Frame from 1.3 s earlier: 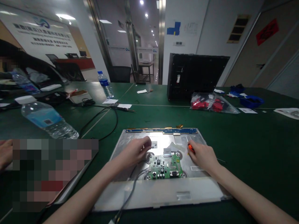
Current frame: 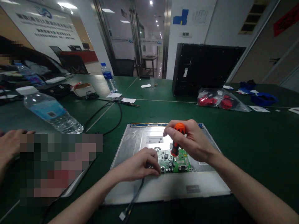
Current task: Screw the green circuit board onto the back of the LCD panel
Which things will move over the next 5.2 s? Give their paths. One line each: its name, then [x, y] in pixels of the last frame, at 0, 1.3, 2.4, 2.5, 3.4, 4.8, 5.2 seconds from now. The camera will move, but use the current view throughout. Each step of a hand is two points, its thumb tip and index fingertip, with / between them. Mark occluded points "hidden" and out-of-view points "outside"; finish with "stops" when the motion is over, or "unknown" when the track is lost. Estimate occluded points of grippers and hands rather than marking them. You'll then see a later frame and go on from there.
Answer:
orange-handled screwdriver: [177, 142] [169, 146] [164, 147] stops
left hand: [160, 176]/[161, 177] [159, 176]/[159, 173] [156, 173]/[158, 171] [157, 173]/[159, 169] [157, 173]/[158, 172] stops
right hand: [166, 131]/[168, 142] [158, 143]/[162, 150] [152, 152]/[152, 141] [152, 152]/[153, 141] [159, 155]/[155, 146] [157, 159]/[156, 147] [159, 154]/[158, 147]

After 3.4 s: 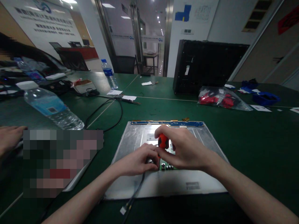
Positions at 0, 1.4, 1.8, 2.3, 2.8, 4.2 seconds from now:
right hand: [160, 152]/[156, 143] [158, 156]/[157, 144] [160, 151]/[159, 143] [166, 153]/[160, 143] [163, 156]/[157, 144] [161, 157]/[162, 149]

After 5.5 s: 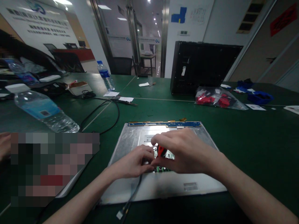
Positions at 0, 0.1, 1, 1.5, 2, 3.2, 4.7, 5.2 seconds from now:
right hand: [157, 161]/[158, 152] [161, 161]/[156, 152] [159, 162]/[158, 152] [159, 159]/[156, 150] [160, 158]/[157, 148] [157, 154]/[158, 147] [157, 158]/[160, 150] [156, 160]/[160, 154]

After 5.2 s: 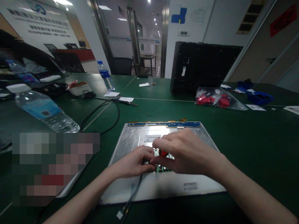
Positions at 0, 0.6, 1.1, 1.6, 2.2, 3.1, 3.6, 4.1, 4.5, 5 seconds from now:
orange-handled screwdriver: [163, 153] [162, 153] [163, 152] [161, 154] [162, 153] [162, 153] [163, 150] [164, 150] stops
right hand: [156, 160]/[161, 154] [161, 163]/[156, 156] [163, 159]/[156, 153] [161, 162]/[159, 157] [158, 159]/[158, 154] [154, 161]/[160, 152] [155, 157]/[160, 149] [155, 154]/[161, 148] [156, 155]/[161, 147] [160, 154]/[160, 147]

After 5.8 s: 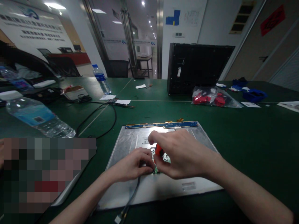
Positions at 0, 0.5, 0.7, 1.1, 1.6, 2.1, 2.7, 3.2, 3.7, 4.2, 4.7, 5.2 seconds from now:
right hand: [155, 158]/[153, 149] [156, 161]/[151, 149] [150, 157]/[154, 148] [150, 156]/[157, 147] [153, 155]/[158, 149] [156, 159]/[155, 147] [149, 161]/[157, 150] [151, 154]/[158, 147] [156, 156]/[155, 146] [155, 159]/[156, 149] [151, 158]/[157, 149] [155, 154]/[154, 145]

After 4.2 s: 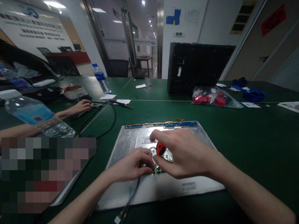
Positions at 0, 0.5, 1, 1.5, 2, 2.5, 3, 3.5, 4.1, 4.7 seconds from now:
right hand: [155, 160]/[157, 149] [151, 158]/[157, 149] [155, 154]/[155, 145] [157, 159]/[154, 147] [157, 157]/[157, 151] [158, 156]/[156, 150] [158, 156]/[156, 150] [157, 158]/[155, 151] [153, 159]/[155, 150] [153, 154]/[155, 148]

